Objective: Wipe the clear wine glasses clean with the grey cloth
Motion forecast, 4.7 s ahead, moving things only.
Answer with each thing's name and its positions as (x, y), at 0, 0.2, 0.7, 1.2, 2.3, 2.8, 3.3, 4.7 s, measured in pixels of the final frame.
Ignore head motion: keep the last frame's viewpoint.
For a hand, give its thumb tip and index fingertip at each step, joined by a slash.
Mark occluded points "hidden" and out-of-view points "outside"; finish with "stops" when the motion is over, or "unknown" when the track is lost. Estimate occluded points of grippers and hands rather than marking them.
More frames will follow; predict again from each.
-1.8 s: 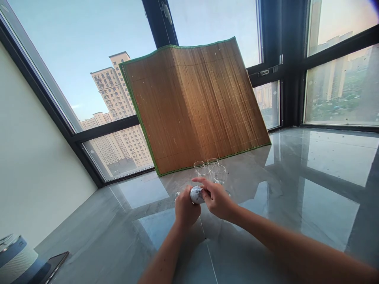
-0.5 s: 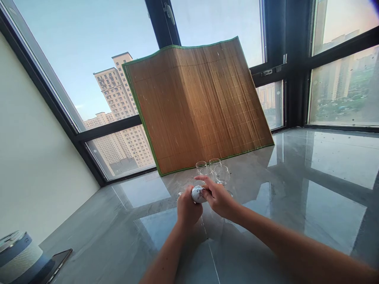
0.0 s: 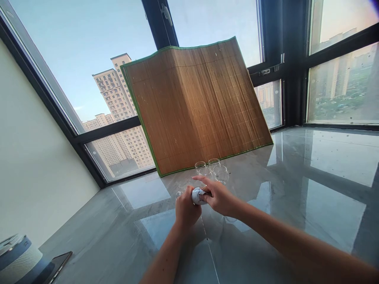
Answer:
grey cloth: (198, 196) (198, 196) (196, 196) (196, 194) (195, 194) (197, 188) (199, 202) (194, 249)
clear wine glass: (192, 196) (192, 196) (190, 195) (189, 194) (186, 193) (168, 190) (175, 187) (167, 189)
left hand: (195, 199)/(196, 195) (195, 198)/(197, 195) (194, 197)/(194, 194) (192, 196)/(192, 195) (185, 195)/(186, 197) (172, 190)/(168, 191) (182, 194)/(181, 191) (173, 193)/(165, 198)
right hand: (202, 196)/(192, 179) (203, 196)/(193, 184) (203, 198)/(192, 184) (203, 194)/(194, 185) (202, 191)/(196, 185) (205, 186)/(198, 179) (202, 205)/(193, 182) (208, 250)/(182, 218)

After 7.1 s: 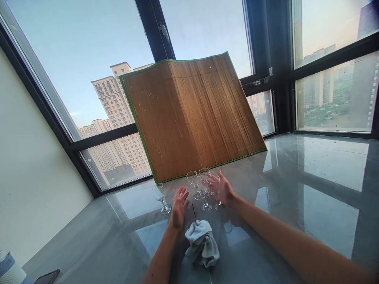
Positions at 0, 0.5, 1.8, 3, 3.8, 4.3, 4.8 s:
clear wine glass: (203, 191) (199, 193) (195, 196) (191, 199) (157, 205) (157, 208) (157, 208)
clear wine glass: (205, 178) (202, 180) (198, 183) (203, 182) (205, 181) (205, 181) (201, 183)
clear wine glass: (214, 189) (212, 190) (209, 192) stops
left hand: (180, 193)/(183, 187) (187, 195)/(184, 186) (198, 200)/(184, 185) (196, 199)/(190, 194) (163, 204)/(152, 206) (156, 201)/(134, 201) (184, 198)/(185, 193)
right hand: (218, 170)/(204, 174) (214, 173)/(201, 176) (210, 175)/(198, 181) (209, 176)/(203, 180) (210, 177)/(207, 180) (211, 177)/(207, 179) (212, 175)/(199, 180)

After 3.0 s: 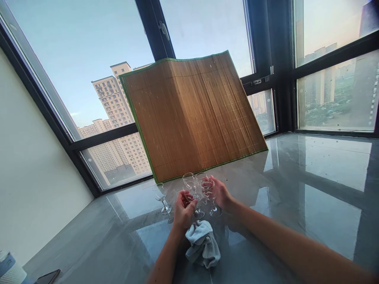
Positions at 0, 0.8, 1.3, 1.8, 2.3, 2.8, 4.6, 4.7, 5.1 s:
clear wine glass: (191, 200) (157, 205) (157, 208) stops
clear wine glass: (189, 183) (189, 183) (189, 183) (189, 183) (189, 183) (185, 184) (175, 186) stops
clear wine glass: (204, 181) (205, 180) (205, 180) (202, 183) (200, 182) (198, 185) (198, 185) (195, 186) (194, 187)
clear wine glass: (209, 192) (209, 192) (210, 191) (208, 193) (207, 194) (207, 193) hidden (204, 196) (200, 199)
left hand: (196, 199)/(190, 194) (163, 204)/(152, 206) (156, 201)/(134, 201) (184, 198)/(185, 193) (194, 213)/(199, 196) (193, 210)/(197, 198) (213, 217)/(210, 199) (212, 216)/(209, 199) (207, 215)/(207, 197)

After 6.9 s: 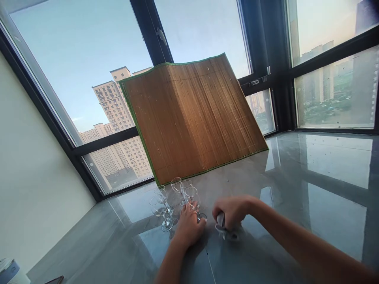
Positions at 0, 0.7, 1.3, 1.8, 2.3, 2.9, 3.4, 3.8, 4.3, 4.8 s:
grey cloth: (226, 226) (217, 190) (216, 192) (216, 192) (217, 192) (215, 192) (216, 192) (216, 193) (216, 194) (210, 186)
clear wine glass: (187, 190) (181, 191) (179, 192) (177, 194) stops
clear wine glass: (193, 199) (187, 200) (188, 201) (188, 203) (184, 207) (185, 208) (185, 210) (184, 212) (193, 212) (196, 194)
left hand: (202, 219)/(197, 204) (194, 222)/(192, 207) (196, 222)/(192, 213) (196, 224)/(190, 213) (192, 235)/(190, 213) (195, 223)/(190, 214) (197, 226)/(192, 216) (195, 232)/(193, 225) (199, 227)/(200, 225) (197, 207)/(199, 209)
right hand: (228, 228)/(223, 230) (222, 189)/(216, 177) (211, 194)/(216, 187) (217, 194)/(216, 190) (218, 193)/(216, 189) (218, 195)/(215, 189) (219, 196)/(215, 189) (220, 196)/(215, 189) (221, 196)/(216, 189) (208, 188)/(211, 175)

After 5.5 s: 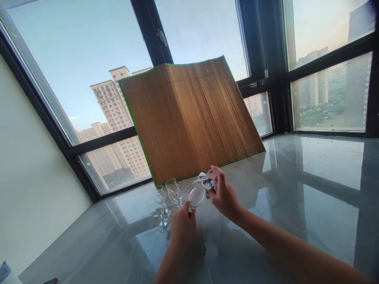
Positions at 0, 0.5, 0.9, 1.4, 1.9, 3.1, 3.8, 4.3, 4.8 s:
grey cloth: (207, 182) (200, 191) (198, 192) (199, 193) (200, 194) (204, 193) (200, 203) (203, 201) (204, 191)
clear wine glass: (197, 196) (197, 200) (196, 200) (196, 201) (196, 201) (184, 203) (181, 204) (184, 206) (181, 204)
left hand: (193, 210)/(194, 204) (191, 210)/(192, 202) (190, 211)/(191, 200) (190, 212)/(193, 204) (191, 214)/(195, 210) (189, 205)/(192, 207) (196, 203)/(199, 205) (198, 203)/(197, 206) (194, 201)/(194, 208)
right hand: (212, 187)/(210, 169) (207, 194)/(199, 181) (204, 197)/(196, 180) (202, 200)/(194, 183) (203, 198)/(194, 182) (206, 181)/(204, 180) (196, 208)/(193, 202) (198, 206)/(198, 197) (208, 194)/(204, 182)

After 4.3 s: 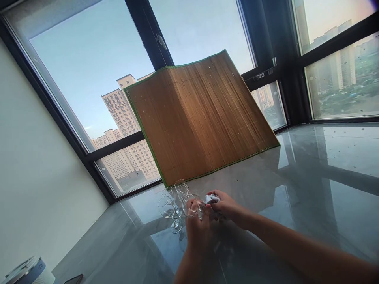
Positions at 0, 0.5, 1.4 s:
grey cloth: (213, 202) (213, 191) (214, 200)
right hand: (208, 207)/(207, 197) (217, 194)/(213, 183) (214, 197)/(208, 181)

